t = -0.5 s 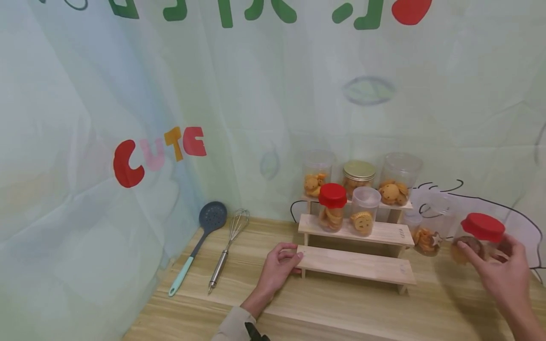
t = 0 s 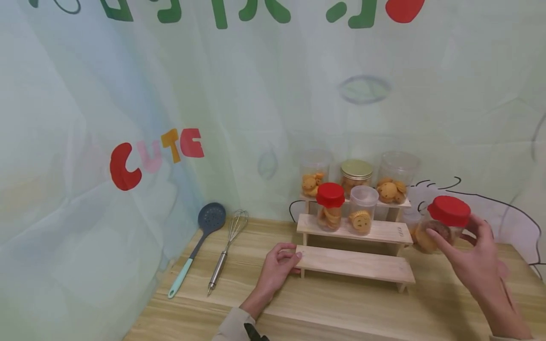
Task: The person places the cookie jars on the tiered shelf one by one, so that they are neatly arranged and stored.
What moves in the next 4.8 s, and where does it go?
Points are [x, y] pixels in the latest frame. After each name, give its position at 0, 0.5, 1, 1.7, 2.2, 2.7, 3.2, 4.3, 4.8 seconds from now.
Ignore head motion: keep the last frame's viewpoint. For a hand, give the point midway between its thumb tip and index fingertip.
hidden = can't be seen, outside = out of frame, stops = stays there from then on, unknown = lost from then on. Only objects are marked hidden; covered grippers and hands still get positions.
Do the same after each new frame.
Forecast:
large red-lidded cookie jar: [442, 224] [407, 215] [400, 212] stops
tall clear cookie jar with star sticker: [426, 230] [426, 230] [426, 230] [426, 230] [426, 230] [431, 224] [436, 232] [384, 240] [349, 238]
right hand: [433, 220] [397, 212] [390, 210] [436, 215] [434, 217] [424, 220] [430, 223] [374, 238] [344, 237]

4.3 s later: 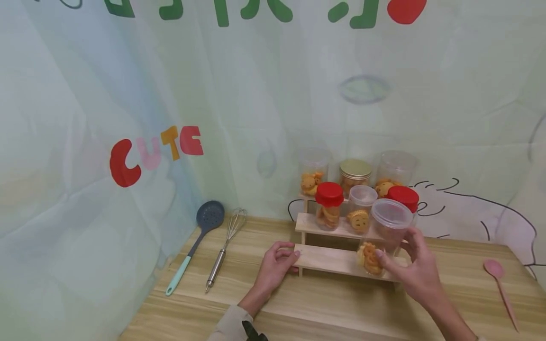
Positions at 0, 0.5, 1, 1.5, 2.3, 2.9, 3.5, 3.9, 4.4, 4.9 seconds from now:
tall clear cookie jar with star sticker: [382, 239] [348, 237] stops
small clear cookie jar: hidden hidden hidden hidden hidden hidden [412, 226] [412, 226] [416, 229] [432, 244]
right hand: [373, 237] [342, 237] [337, 236] [367, 238] [415, 234] [409, 228] [398, 224] [397, 223] [400, 225] [420, 238]

